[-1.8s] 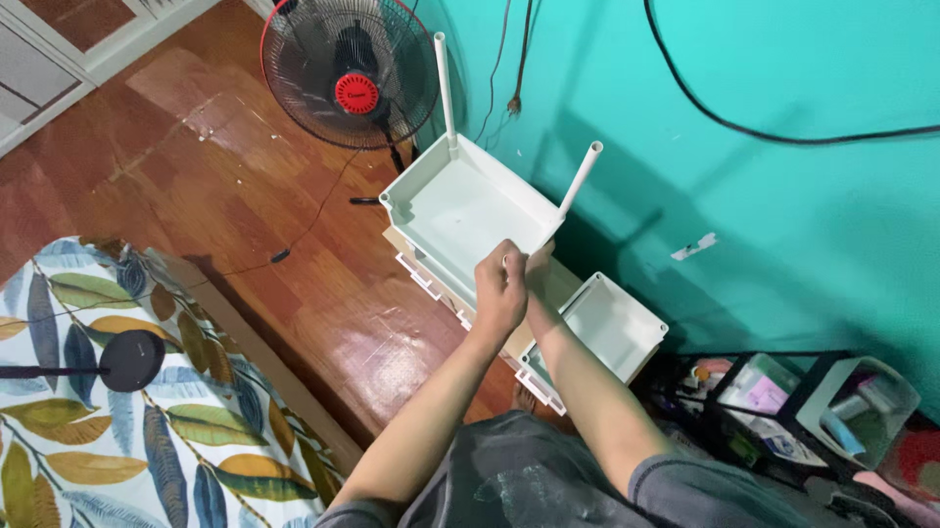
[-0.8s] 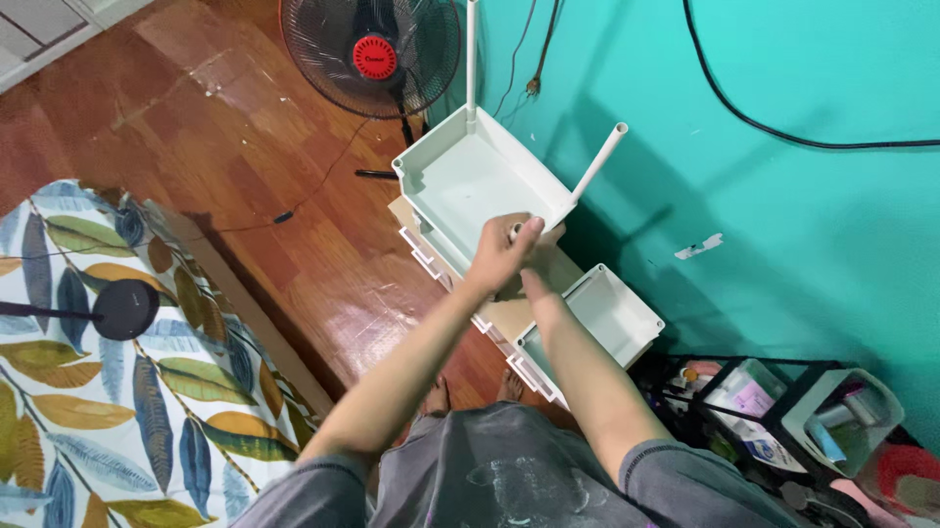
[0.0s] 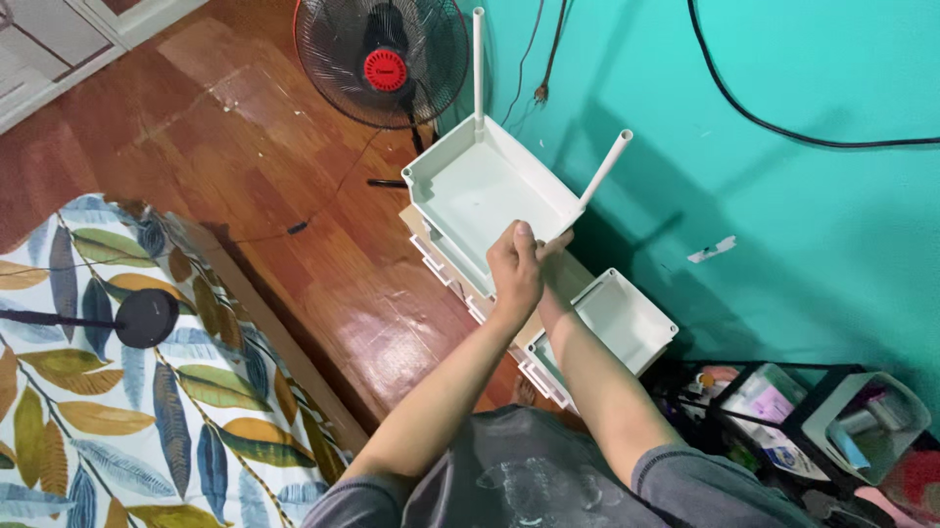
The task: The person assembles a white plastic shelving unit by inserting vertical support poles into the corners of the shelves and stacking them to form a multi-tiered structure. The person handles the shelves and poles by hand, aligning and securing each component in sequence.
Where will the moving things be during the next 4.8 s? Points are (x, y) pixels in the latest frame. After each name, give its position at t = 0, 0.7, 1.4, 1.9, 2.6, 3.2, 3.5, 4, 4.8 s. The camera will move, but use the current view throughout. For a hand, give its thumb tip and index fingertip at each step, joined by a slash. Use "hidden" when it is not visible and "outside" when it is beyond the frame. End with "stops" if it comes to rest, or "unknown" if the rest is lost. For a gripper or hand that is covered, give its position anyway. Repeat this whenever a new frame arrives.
left hand: (521, 225)/(531, 250) (518, 223)/(527, 252) (532, 230)/(532, 258) (525, 230)/(534, 258) (525, 226)/(534, 253) (518, 220)/(530, 249) (535, 227)/(531, 248) (537, 240)/(525, 246) (536, 236)/(523, 259)
right hand: (521, 229)/(558, 226) (529, 228)/(560, 227) (541, 233)/(565, 232) (536, 230)/(557, 229) (528, 231)/(554, 233) (537, 229)/(548, 227) (542, 228)/(550, 227) (524, 232)/(546, 233) (534, 229)/(555, 229)

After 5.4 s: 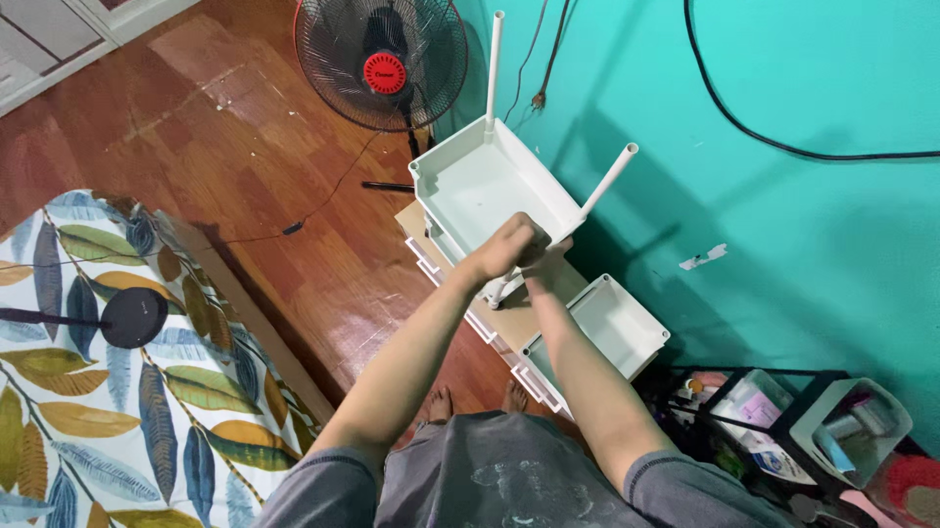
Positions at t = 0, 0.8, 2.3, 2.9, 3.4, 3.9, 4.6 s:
white plastic support pole: (513, 274) (524, 260) (504, 254) stops
white plastic support pole: (585, 299) (585, 299) (585, 299) (619, 308) (635, 330) (567, 373) (321, 195)
left hand: (535, 230)/(532, 252) (519, 228)/(520, 249) (515, 341)/(520, 342) (546, 347)/(547, 341) (560, 346)/(559, 339) (522, 345)/(523, 348) (322, 220)/(326, 214)
right hand: (522, 239)/(556, 233) (536, 230)/(554, 230) (574, 366)/(569, 361) (569, 342)/(571, 357) (589, 364)/(593, 369) (566, 394)/(574, 387) (421, 241)/(426, 233)

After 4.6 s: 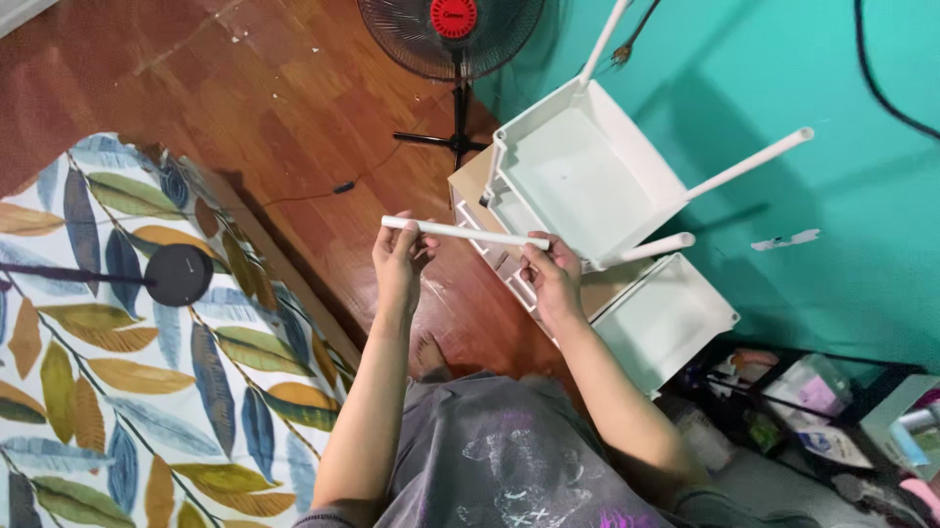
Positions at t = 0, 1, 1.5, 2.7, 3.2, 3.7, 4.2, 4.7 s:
white plastic support pole: (464, 233) (397, 6) (408, 11) outside outside outside outside outside
left hand: (409, 225)/(409, 215) (427, 53)/(427, 52) (439, 61)/(438, 52) (455, 7)/(447, 56) (439, 13)/(443, 56) (443, 15)/(445, 54) (452, 13)/(444, 44) (476, 37)/(449, 63)
right hand: (530, 249)/(532, 237) (464, 130)/(479, 118) (444, 131)/(452, 122) (440, 141)/(456, 119) (433, 133)/(454, 125) (432, 132)/(457, 113) (438, 144)/(458, 125) (440, 143)/(458, 121)

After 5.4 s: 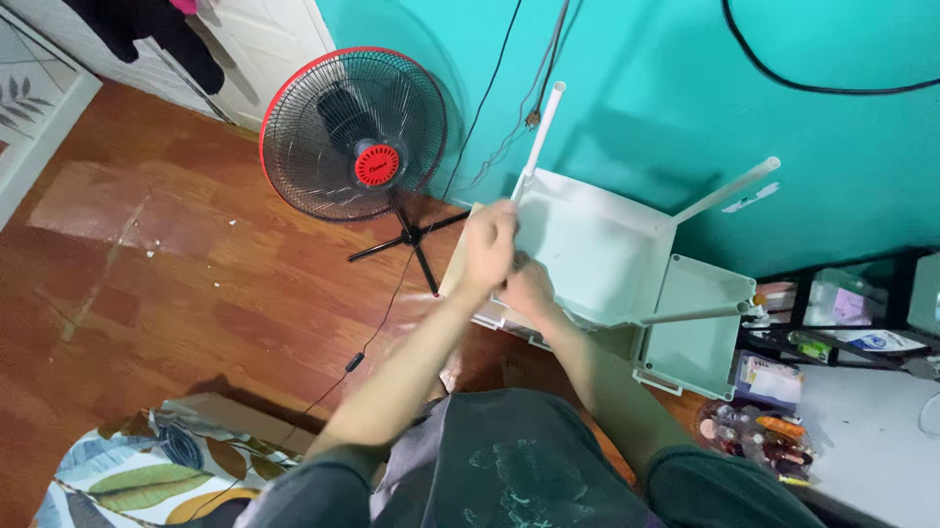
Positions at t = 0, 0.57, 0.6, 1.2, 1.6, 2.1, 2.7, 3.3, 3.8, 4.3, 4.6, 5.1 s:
left hand: (509, 208)/(510, 227) (511, 207)/(505, 235) (503, 206)/(503, 233) (497, 210)/(502, 235) (523, 200)/(504, 232) (535, 204)/(509, 236) (522, 211)/(500, 238) (520, 212)/(506, 237) (518, 207)/(507, 238) (499, 207)/(506, 237) (518, 211)/(504, 240) (522, 209)/(508, 235)

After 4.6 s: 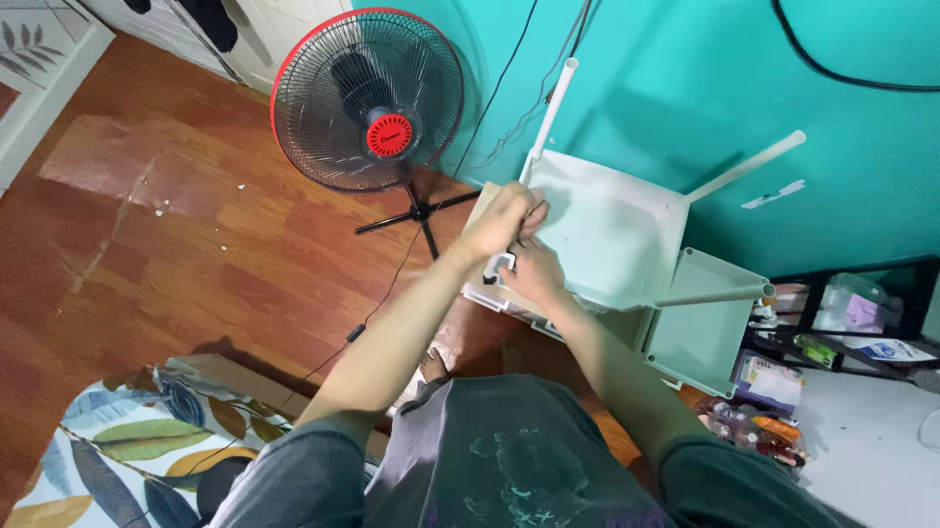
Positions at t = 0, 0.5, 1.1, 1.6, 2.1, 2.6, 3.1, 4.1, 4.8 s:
white plastic support pole: (519, 232) (518, 225) (520, 224) (540, 212) stops
white plastic shelf tray: (705, 320) (705, 320) (705, 320) (705, 320) (705, 320) (705, 320) (705, 320) (720, 314) (808, 342)
left hand: (540, 191)/(523, 221) (544, 190)/(527, 217) (541, 180)/(522, 217) (507, 178)/(521, 190) (535, 302)/(537, 309) (638, 375)/(642, 356) (698, 347)/(696, 346) (668, 346)/(661, 341) (758, 312)/(751, 285)
right hand: (501, 268)/(508, 245) (502, 264)/(507, 240) (500, 259)/(508, 239) (505, 258)/(517, 242) (579, 312)/(586, 298) (682, 400)/(678, 395) (755, 403)/(748, 401) (748, 395)/(744, 395) (831, 388)/(814, 378)

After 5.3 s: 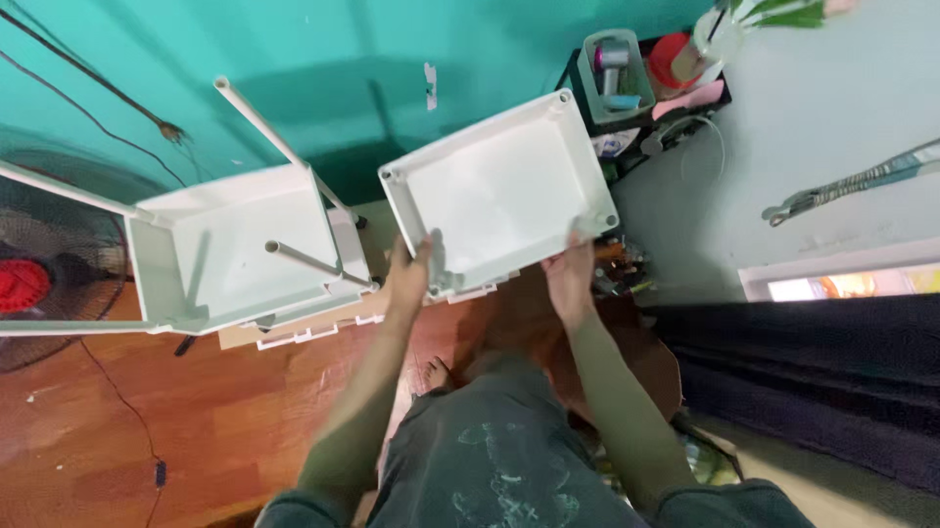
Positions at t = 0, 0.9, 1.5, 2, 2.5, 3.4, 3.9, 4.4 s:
white plastic shelf tray: (498, 194) (509, 190) (523, 180) (514, 116) (347, 82) (136, 155) (131, 154) (142, 158)
left hand: (426, 238)/(422, 228) (428, 218)/(432, 216) (444, 207)/(458, 213) (429, 175)/(424, 147) (142, 218)/(196, 167) outside outside outside
right hand: (574, 231)/(569, 214) (615, 186)/(595, 179) (627, 176)/(608, 173) (660, 109)/(616, 111) (569, 39)/(501, 19) (228, 170)/(228, 130) (220, 179)/(221, 132) (230, 176)/(224, 143)

